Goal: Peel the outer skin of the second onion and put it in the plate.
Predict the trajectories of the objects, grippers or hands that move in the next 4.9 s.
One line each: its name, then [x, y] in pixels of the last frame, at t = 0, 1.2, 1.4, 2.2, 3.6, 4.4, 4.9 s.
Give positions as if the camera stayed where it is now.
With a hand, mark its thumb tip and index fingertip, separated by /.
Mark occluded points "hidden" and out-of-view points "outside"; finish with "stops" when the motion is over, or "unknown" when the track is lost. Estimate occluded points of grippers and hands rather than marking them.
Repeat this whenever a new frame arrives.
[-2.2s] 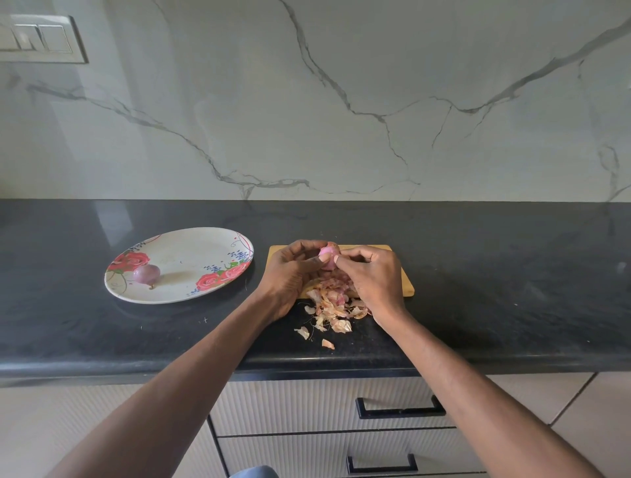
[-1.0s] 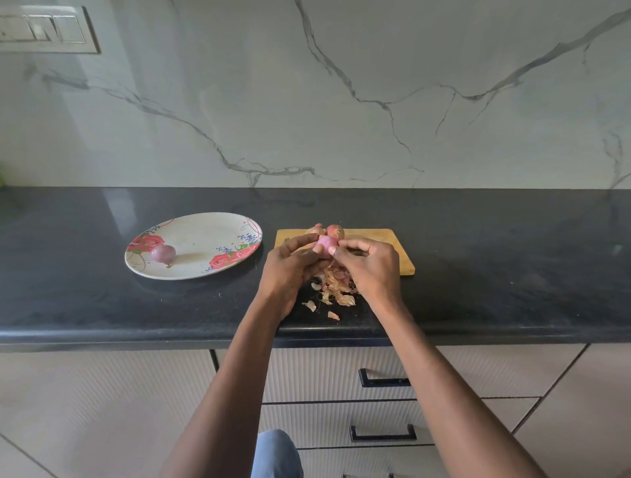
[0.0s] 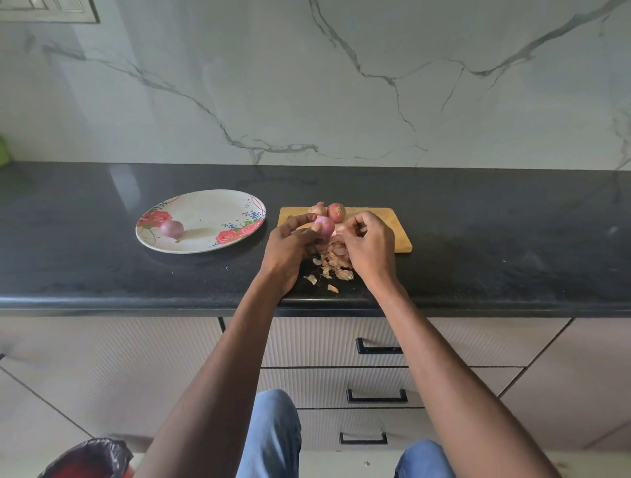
right hand: [345, 230]/[345, 230] [334, 236]/[331, 225] [332, 238]/[326, 219] [333, 238]/[327, 226] [331, 232]/[333, 222] [329, 238]/[327, 219] [329, 238]/[325, 220]

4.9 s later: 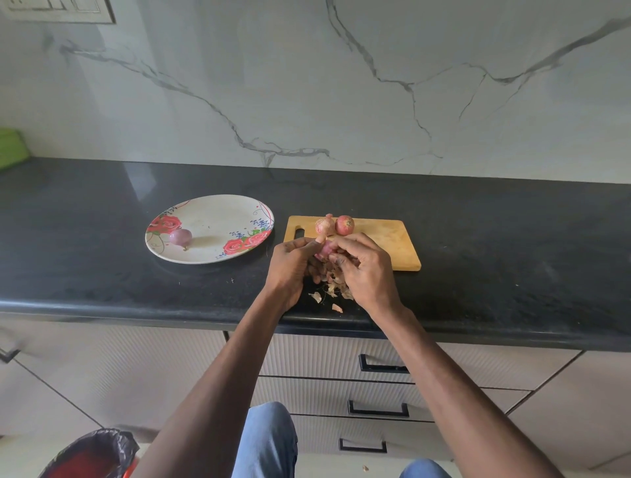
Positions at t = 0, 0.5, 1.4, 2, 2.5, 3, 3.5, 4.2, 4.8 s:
left hand: [322, 241]/[329, 252] [321, 241]/[327, 251] [322, 241]/[330, 247] [316, 242]/[326, 236] [322, 245]/[334, 235] [335, 244]/[341, 230] [333, 239]/[335, 230] [333, 239]/[331, 236] [318, 234]/[319, 241]
right hand: [336, 255]/[332, 237] [347, 249]/[348, 244] [345, 254]/[340, 249] [347, 248]/[341, 232] [340, 239]/[341, 235] [337, 241]/[336, 246] [344, 238]/[343, 237] [353, 245]/[352, 243] [331, 252]/[332, 231]

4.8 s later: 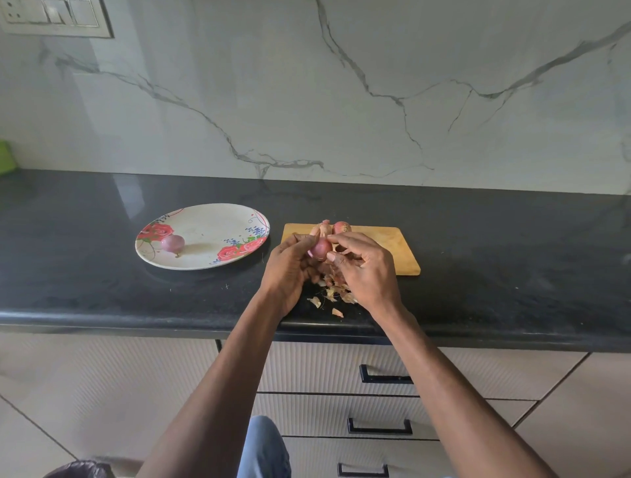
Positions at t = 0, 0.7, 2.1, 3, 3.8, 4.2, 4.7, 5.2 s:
left hand: [316, 237]/[317, 244] [317, 234]/[317, 245] [323, 244]/[328, 254] [316, 234]/[321, 258] [316, 238]/[317, 253] [318, 242]/[315, 253] [316, 238]/[318, 253] [316, 244]/[321, 255]
right hand: [329, 255]/[331, 234] [328, 262]/[328, 253] [340, 248]/[335, 251] [341, 254]/[333, 253] [329, 261]/[325, 241] [329, 260]/[324, 241] [325, 262]/[326, 240] [337, 255]/[334, 257]

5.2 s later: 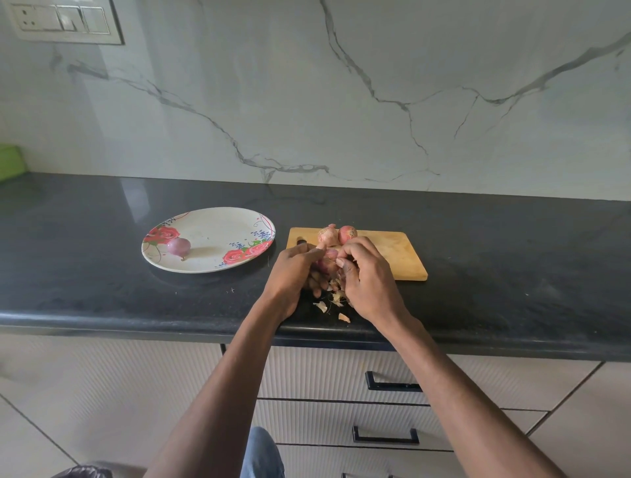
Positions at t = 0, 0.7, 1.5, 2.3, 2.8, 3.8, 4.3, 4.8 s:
left hand: [322, 248]/[327, 259] [334, 250]/[326, 249] [330, 249]/[322, 253] [330, 247]/[315, 244] [324, 251]/[323, 241] [337, 261]/[334, 248] [341, 263]/[336, 252] [336, 259]/[330, 248]
right hand: [344, 259]/[340, 261] [337, 259]/[338, 257] [339, 257]/[339, 260] [341, 261]/[339, 267] [355, 258]/[349, 245] [344, 254]/[344, 252] [339, 255]/[342, 258] [347, 253]/[345, 243]

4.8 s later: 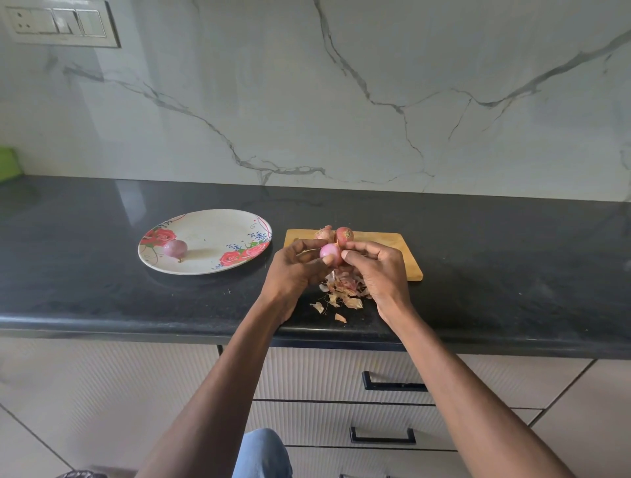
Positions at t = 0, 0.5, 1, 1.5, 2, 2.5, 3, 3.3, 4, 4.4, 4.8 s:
left hand: [332, 260]/[327, 249] [317, 252]/[325, 258] [315, 253]/[326, 255] [315, 254]/[327, 251] [325, 258]/[328, 248] [325, 256]/[328, 247] [325, 254]/[328, 249] [321, 253]/[324, 247] [319, 248]/[322, 255] stops
right hand: [343, 254]/[341, 245] [324, 268]/[329, 256] [326, 269]/[331, 253] [332, 266]/[331, 259] [333, 254]/[336, 252] [338, 255]/[335, 257] [341, 260]/[337, 257] [335, 256]/[335, 255] [329, 266]/[334, 251] [325, 266]/[327, 254] [327, 265]/[332, 255]

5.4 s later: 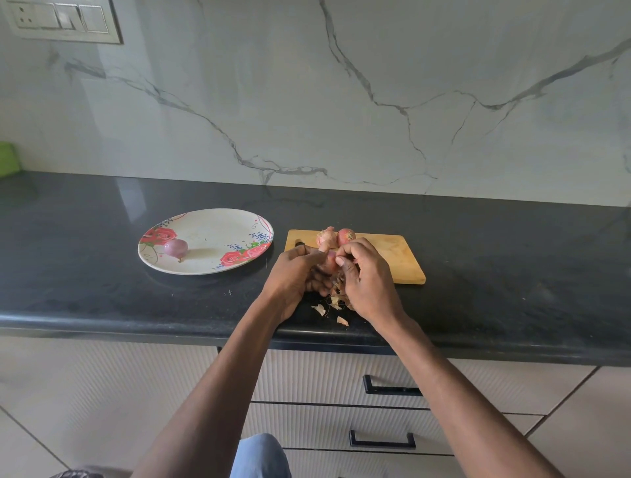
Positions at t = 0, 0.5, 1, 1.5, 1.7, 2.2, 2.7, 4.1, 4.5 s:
left hand: [327, 251]/[327, 259] [316, 248]/[320, 252] [329, 258]/[326, 252] [331, 257]/[328, 253] [329, 259]/[324, 251] [333, 256]/[324, 250] [323, 255]/[328, 253] [328, 260]/[333, 248] [327, 255]/[332, 247]
right hand: [342, 257]/[339, 260] [344, 265]/[336, 255] [337, 254]/[338, 263] [345, 255]/[347, 266] [339, 258]/[346, 246] [337, 261]/[341, 267] [351, 259]/[352, 265] [343, 259]/[343, 259] [339, 261]/[339, 248]

